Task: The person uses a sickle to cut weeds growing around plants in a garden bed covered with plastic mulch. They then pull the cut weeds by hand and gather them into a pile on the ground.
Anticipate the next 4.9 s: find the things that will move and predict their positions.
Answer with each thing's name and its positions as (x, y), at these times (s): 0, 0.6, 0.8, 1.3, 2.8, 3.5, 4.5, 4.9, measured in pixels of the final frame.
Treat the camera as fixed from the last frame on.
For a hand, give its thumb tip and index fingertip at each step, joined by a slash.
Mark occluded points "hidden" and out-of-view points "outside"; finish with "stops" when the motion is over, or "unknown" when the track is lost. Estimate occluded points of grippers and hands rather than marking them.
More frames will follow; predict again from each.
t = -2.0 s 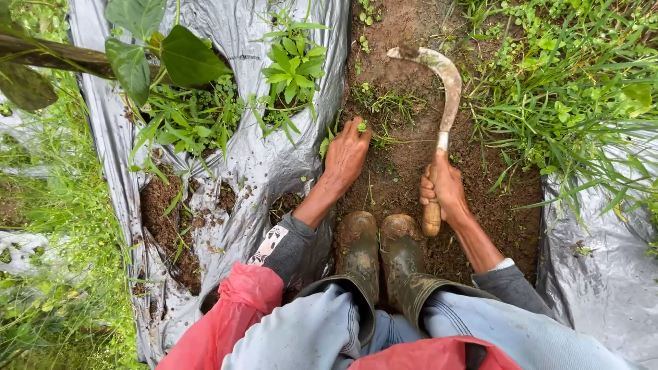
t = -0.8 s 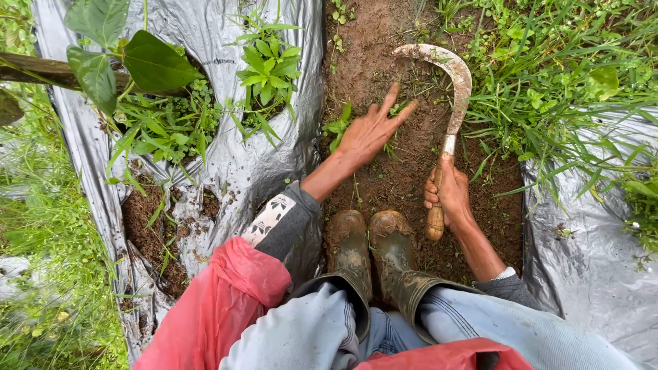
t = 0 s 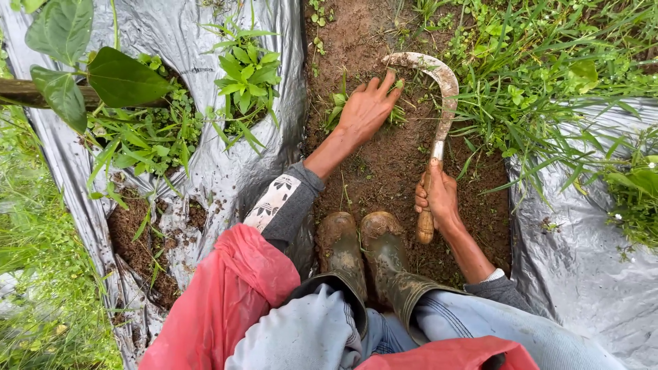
curved sickle with wooden handle: (443, 129) (468, 144) (445, 163) (420, 100) (361, 134) (348, 134) (371, 115) (350, 135)
small bunch of leafy weeds and grass: (355, 108) (353, 106) (350, 112) (327, 141) stops
clump of broad-leaved weeds: (246, 77) (246, 77) (246, 77) (246, 77) (235, 68) (240, 61) (235, 64) (242, 64)
left hand: (379, 96)/(395, 90) (379, 97)/(386, 95) (374, 103)/(383, 100) (326, 120)/(328, 75) (244, 111)/(248, 91) (250, 107)/(256, 97) (246, 108)/(259, 99) (242, 114)/(252, 110)
right hand: (434, 164)/(422, 182) (450, 177)/(438, 190) (443, 195)/(433, 214) (416, 138)/(408, 160) (353, 166)/(350, 182) (348, 169)/(349, 184) (363, 152)/(359, 170) (356, 169)/(360, 183)

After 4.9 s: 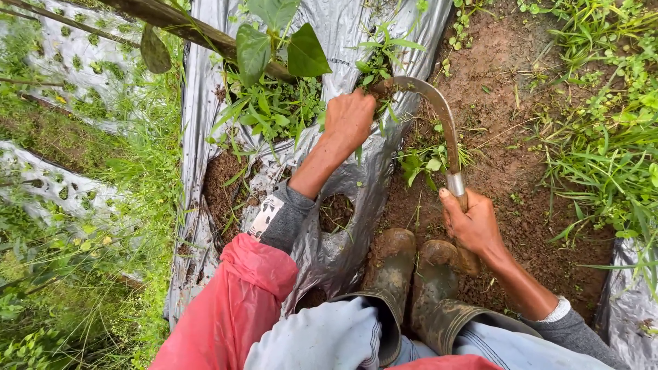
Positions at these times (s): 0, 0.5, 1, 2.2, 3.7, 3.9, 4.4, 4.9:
curved sickle with wooden handle: (453, 162) (466, 164) (523, 141) (507, 144) (478, 143) (474, 145) (480, 142) (482, 142)
clump of broad-leaved weeds: (375, 68) (375, 65) (378, 58) (372, 67) (360, 67) (361, 67) (358, 65) (334, 102)
left hand: (353, 112)/(362, 111) (352, 122)/(367, 113) (358, 100)/(388, 87) (379, 64)/(369, 69) (368, 79)/(376, 77) (362, 86)/(373, 89) (372, 83)/(383, 77) (337, 119)/(347, 122)
right hand: (448, 196)/(447, 212) (450, 195)/(445, 210) (494, 172)/(483, 193) (477, 179)/(471, 195) (453, 173)/(445, 187) (450, 177)/(444, 192) (454, 175)/(448, 190) (456, 176)/(449, 189)

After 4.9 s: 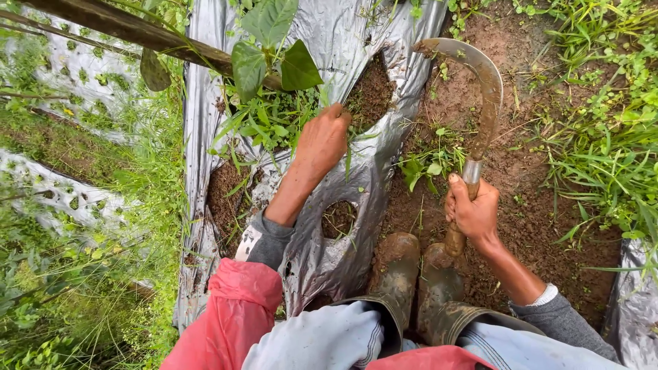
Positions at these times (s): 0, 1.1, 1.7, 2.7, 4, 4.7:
curved sickle with wooden handle: (479, 147) (437, 154) (456, 150) (473, 148) (461, 148) (479, 148)
clump of broad-leaved weeds: (331, 111) (330, 123) (329, 124) (348, 119) (363, 136) (372, 103)
left hand: (335, 127)/(345, 129) (339, 145)/(348, 134) (329, 149)/(347, 131) (333, 124)/(351, 118) (346, 147)/(358, 133) (347, 124)/(361, 107)
right hand: (454, 180)/(447, 194) (437, 184)/(434, 206) (446, 182)/(440, 202) (457, 181)/(451, 199) (445, 182)/(439, 198) (458, 184)/(452, 198)

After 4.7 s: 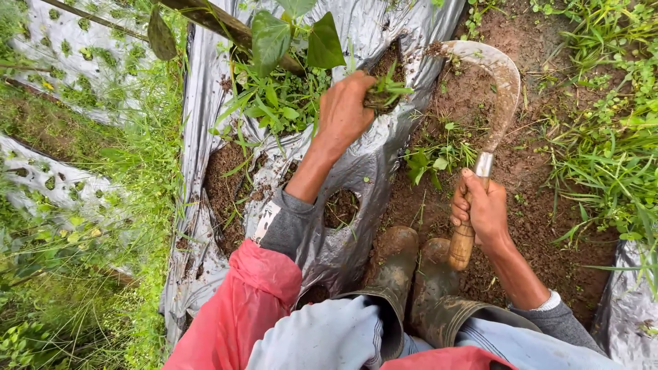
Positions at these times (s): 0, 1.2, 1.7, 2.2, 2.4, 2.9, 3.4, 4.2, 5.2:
curved sickle with wooden handle: (492, 141) (497, 142) (434, 133) (417, 128) (413, 125) (407, 123) (401, 125) (405, 123) (394, 126)
clump of broad-leaved weeds: (383, 90) (388, 167) stops
clump of narrow-leaved grassy weeds: (278, 103) (278, 103) (274, 89) (255, 95) (252, 94) (265, 90) (260, 90) (252, 95) (244, 92)
left hand: (359, 109)/(375, 92) (404, 164)/(405, 145) (318, 109)/(315, 106) (288, 122)/(297, 124) (279, 119)/(291, 104) (302, 107)/(308, 104) (298, 111)/(306, 106) (291, 147)/(275, 132) (263, 130)/(270, 115)
right hand: (468, 176)/(461, 190) (469, 178)/(463, 198) (420, 172)/(420, 191) (407, 167)/(409, 187) (405, 164)/(402, 181) (415, 161)/(409, 171) (416, 159)/(415, 176) (410, 159)/(409, 167) (399, 159)/(397, 167)

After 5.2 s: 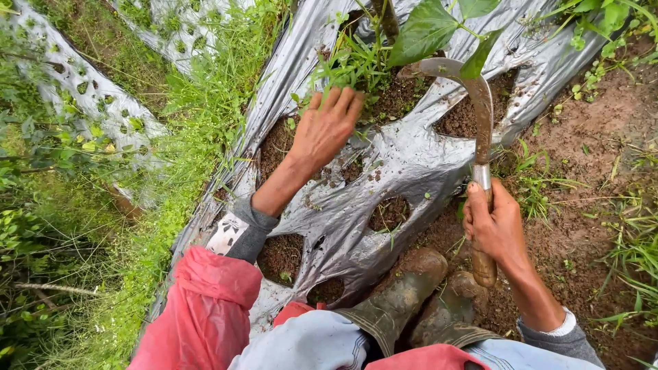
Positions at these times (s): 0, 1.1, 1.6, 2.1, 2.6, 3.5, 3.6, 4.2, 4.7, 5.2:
curved sickle with wooden handle: (482, 153) (443, 147) (476, 153) (484, 153) (490, 156) (510, 160) (523, 163) (515, 167) (524, 170) (506, 163)
clump of narrow-leaved grassy weeds: (352, 70) (346, 76) (342, 67) (344, 57) (342, 63) (335, 53) (340, 46) (328, 57) stops
left hand: (344, 112)/(357, 99) (343, 120)/(353, 110) (304, 100)/(320, 90) (347, 92)/(370, 67) (362, 89)/(368, 84) (357, 79)/(375, 74) (357, 77)/(373, 68) (368, 95)/(359, 88) (364, 98)/(360, 94) (358, 84)/(373, 55)
right hand: (476, 187)/(468, 193) (445, 180)/(439, 196) (471, 188)/(463, 204) (474, 190)/(467, 202) (481, 194)/(472, 207) (490, 198)/(484, 211) (499, 199)/(493, 212) (500, 204)/(487, 217) (505, 207)/(492, 218) (489, 201)/(481, 212)

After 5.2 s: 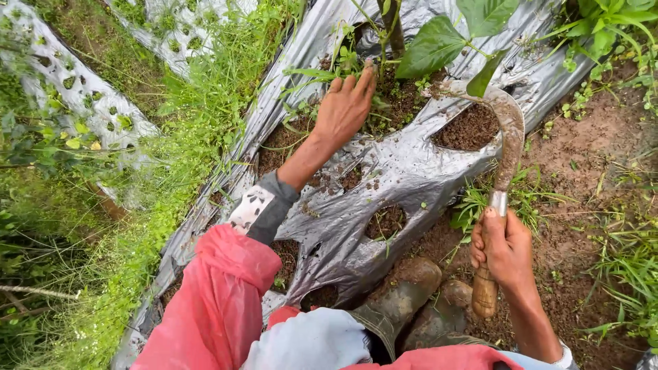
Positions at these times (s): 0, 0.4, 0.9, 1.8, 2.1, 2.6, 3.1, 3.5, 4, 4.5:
curved sickle with wooden handle: (504, 179) (515, 185) (523, 182) (512, 185) (505, 188) (497, 185) (506, 187) (503, 187) (512, 188) (538, 194)
clump of narrow-leaved grassy weeds: (334, 72) (325, 90) (312, 107) (303, 92) (306, 84) (306, 81) (302, 104) (320, 56) (379, 134) (403, 118)
left hand: (359, 97)/(375, 69) (351, 87)/(351, 88) (342, 108)/(350, 101) (335, 73)/(338, 43) (333, 63)/(332, 77) (332, 58)/(348, 45) (327, 92)/(330, 101) (343, 49)/(347, 24) (364, 123)/(375, 116) (401, 99)/(406, 102)
right hand: (488, 216)/(479, 226) (497, 222)/(488, 232) (501, 218)/(494, 229) (495, 222)/(486, 232) (488, 225)/(480, 235) (482, 224)/(474, 235) (489, 225)/(481, 235) (486, 225)/(478, 237) (498, 221)/(486, 233) (518, 230)/(504, 238)

